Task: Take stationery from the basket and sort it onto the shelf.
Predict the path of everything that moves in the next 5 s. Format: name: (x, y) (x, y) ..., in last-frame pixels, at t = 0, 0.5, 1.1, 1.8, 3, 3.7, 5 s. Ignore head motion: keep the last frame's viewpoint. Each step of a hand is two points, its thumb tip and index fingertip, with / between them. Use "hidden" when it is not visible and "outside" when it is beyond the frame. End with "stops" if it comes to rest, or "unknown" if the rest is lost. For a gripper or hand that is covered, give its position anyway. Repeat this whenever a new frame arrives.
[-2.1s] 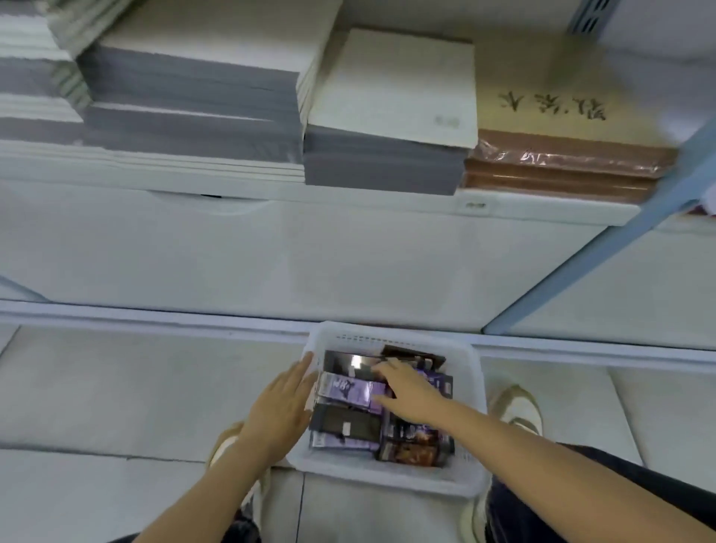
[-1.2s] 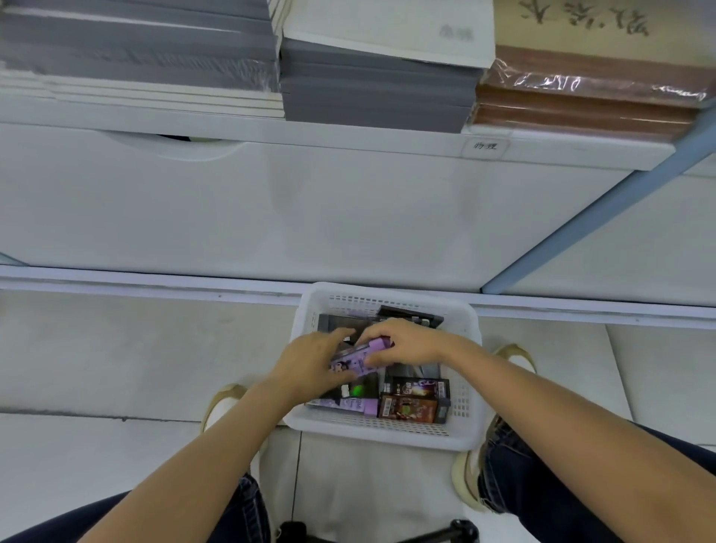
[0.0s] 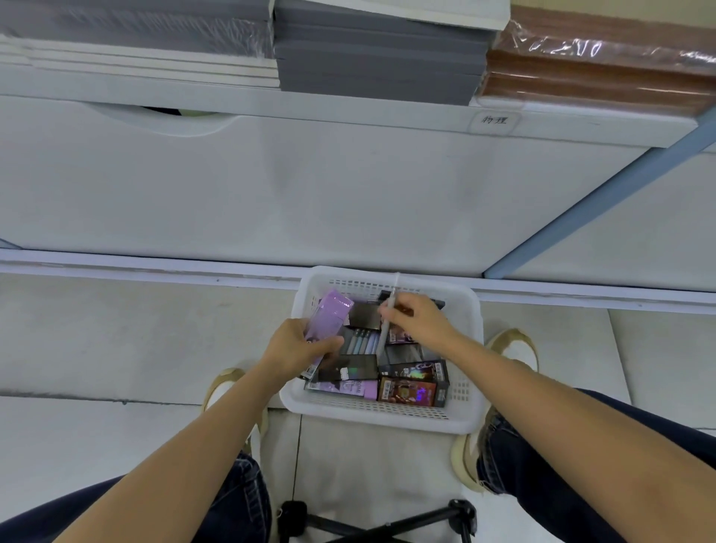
purple Kuromi lead case: (328, 319) (323, 250) hidden hidden hidden hidden hidden
pale gray pen: (388, 315) (372, 229) hidden hidden hidden hidden hidden
left hand: (340, 338)/(332, 344) (352, 263)/(353, 257) unknown
right hand: (382, 309)/(378, 309) (391, 183)/(377, 186) unknown

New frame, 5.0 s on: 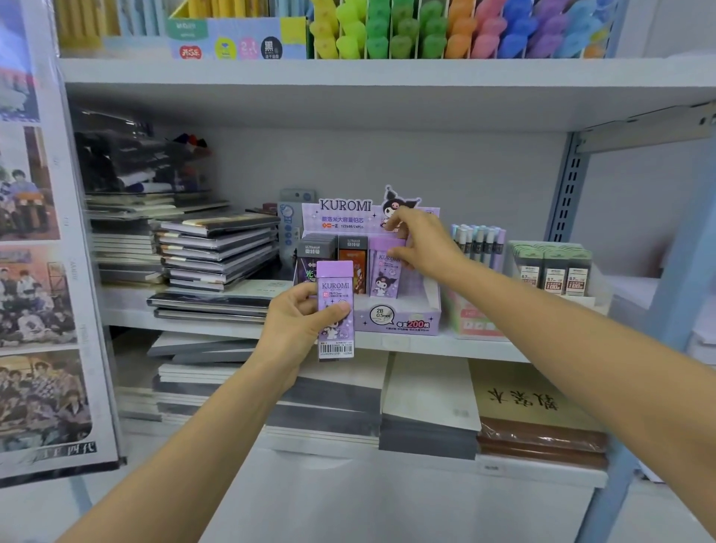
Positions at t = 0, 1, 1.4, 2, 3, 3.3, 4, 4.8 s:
purple Kuromi lead case: (335, 309) (387, 263) (383, 268) stops
left hand: (349, 307)/(342, 289) (357, 353)/(363, 300) (358, 357)/(363, 304) (359, 356)/(362, 304) outside outside outside outside
right hand: (389, 251)/(387, 234) (394, 235)/(390, 229) (376, 241)/(369, 231) (385, 267)/(380, 234) outside outside outside outside

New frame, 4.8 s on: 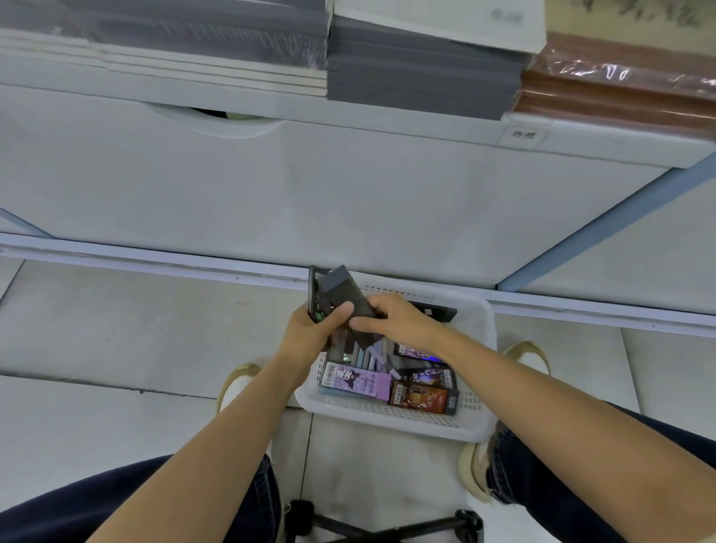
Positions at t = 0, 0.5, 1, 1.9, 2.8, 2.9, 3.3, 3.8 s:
dark holographic lead case: (317, 293) (276, 301) (299, 295) hidden hidden hidden hidden hidden
dark holographic lead case: (351, 305) (290, 328) (306, 314) (415, 51) hidden hidden hidden hidden
green-capped lead case: (341, 348) (340, 340) (347, 302) (566, 107) hidden hidden hidden hidden
left hand: (351, 305)/(348, 309) (302, 312)/(301, 317) (325, 306)/(320, 310) outside/(490, 9) unknown
right hand: (349, 321)/(347, 321) (328, 349)/(330, 316) (351, 277)/(350, 280) (545, 46)/outside unknown

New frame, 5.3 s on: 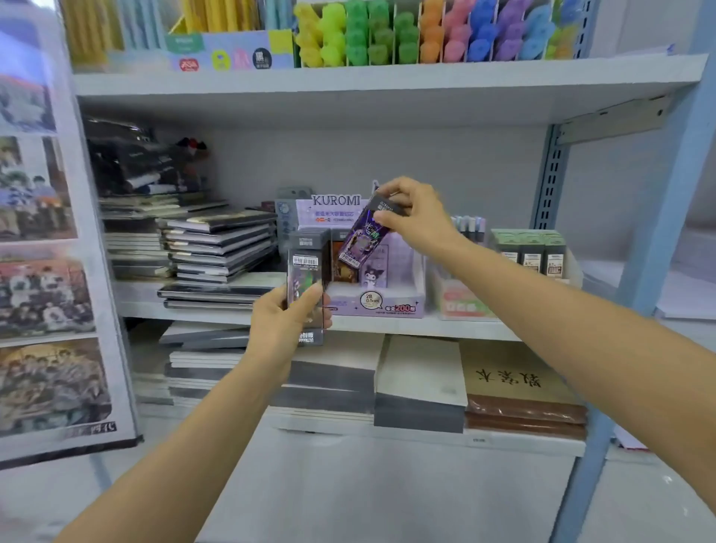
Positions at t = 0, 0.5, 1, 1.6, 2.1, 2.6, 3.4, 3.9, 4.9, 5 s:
dark holographic lead case: (305, 293) (288, 304) (296, 304) (307, 304) (339, 278) (368, 318) (350, 255) (346, 257) (343, 267) hidden
dark holographic lead case: (367, 233) (349, 254) (347, 254) (347, 257) (344, 243) (344, 243) hidden hidden hidden hidden
left hand: (319, 287)/(323, 293) (297, 295)/(300, 295) (305, 295)/(309, 296) (316, 296)/(318, 295) (333, 308)/(330, 298) (353, 292)/(339, 279) (332, 341)/(337, 286) (331, 342)/(336, 287) (374, 503)/(381, 482) outside/(381, 539)
right hand: (378, 219)/(378, 201) (343, 241)/(340, 225) (339, 238)/(336, 221) (342, 234)/(341, 224) (354, 248)/(349, 240) (352, 283)/(340, 268) (348, 234)/(345, 225) (339, 234)/(338, 225) (401, 455)/(389, 456) (412, 514)/(402, 518)

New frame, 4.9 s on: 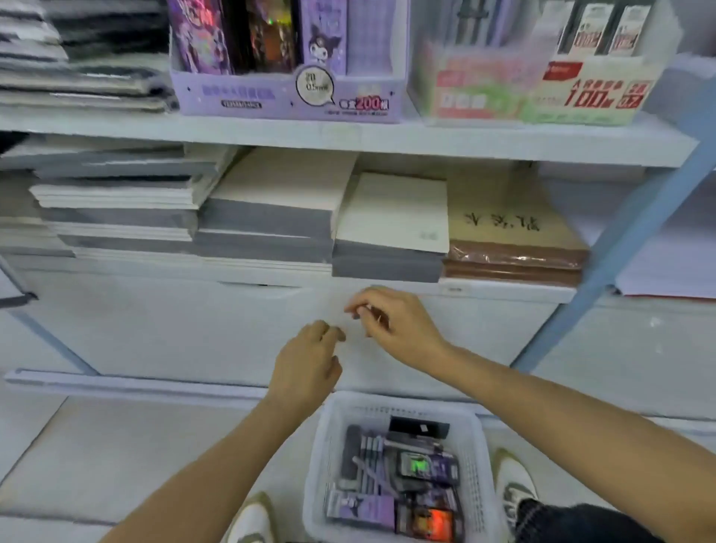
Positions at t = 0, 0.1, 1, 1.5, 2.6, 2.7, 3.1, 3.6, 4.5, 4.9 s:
purple Kuromi lead case: (361, 508) (361, 508) (361, 508) (361, 508) (371, 462) (370, 455) (381, 441) (361, 367) (374, 162) outside
lilac pen: hidden hidden (376, 491) hidden (376, 438) (377, 428) (392, 397) (410, 334) (508, 130) outside
pale pink pen: hidden hidden (401, 466) (372, 436) (338, 428) (330, 419) (349, 424) (337, 350) (331, 144) outside
periwinkle pen: hidden hidden (390, 464) (360, 424) (324, 425) (322, 438) (350, 416) (327, 403) (334, 276) hidden
left hand: (333, 352)/(342, 332) (335, 398)/(343, 378) (337, 462)/(336, 436) (382, 433)/(381, 429) (339, 435)/(334, 448) (349, 437)/(342, 439) (369, 450)/(358, 456) (378, 375)/(372, 383) (418, 184)/(401, 186) outside
right hand: (363, 307)/(349, 308) (375, 359)/(364, 362) (383, 445)/(384, 441) (356, 412)/(355, 407) (373, 456)/(380, 459) (371, 449)/(375, 448) (380, 423)/(380, 423) (406, 327)/(393, 337) (578, 73)/(554, 70) outside

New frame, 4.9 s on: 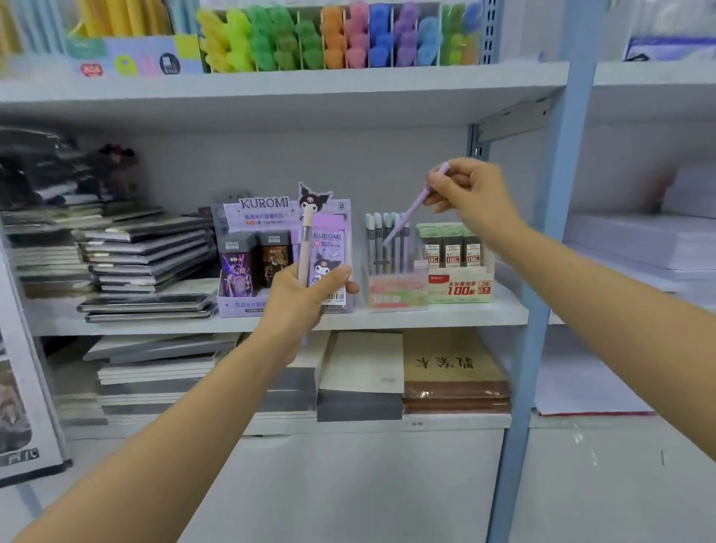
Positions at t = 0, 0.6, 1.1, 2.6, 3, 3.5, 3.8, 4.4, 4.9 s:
purple Kuromi lead case: (328, 259) (331, 254) (331, 257) (340, 278) (335, 285) (340, 284) (342, 288) (381, 294) (373, 287)
lilac pen: (415, 205) (387, 235) (383, 242) hidden hidden hidden hidden hidden hidden
pale pink pen: (305, 246) (313, 249) (313, 254) (401, 226) (399, 228) (397, 238) (390, 245) hidden hidden
periwinkle pen: hidden hidden hidden (320, 274) (316, 281) (320, 281) (324, 282) (363, 279) (411, 213)
left hand: (344, 265)/(342, 273) (349, 265)/(345, 273) (348, 268)/(345, 276) (353, 289)/(355, 302) (347, 296)/(348, 303) (352, 296)/(352, 300) (354, 301)/(355, 305) (392, 302)/(385, 312) (382, 299)/(380, 300)
right hand: (432, 180)/(427, 183) (386, 220)/(386, 214) (376, 219)/(383, 222) (418, 193)/(413, 191) (412, 194)/(405, 193) (403, 211)/(396, 209) (389, 223)/(388, 218) (373, 253)/(371, 251) (439, 186)/(432, 173)

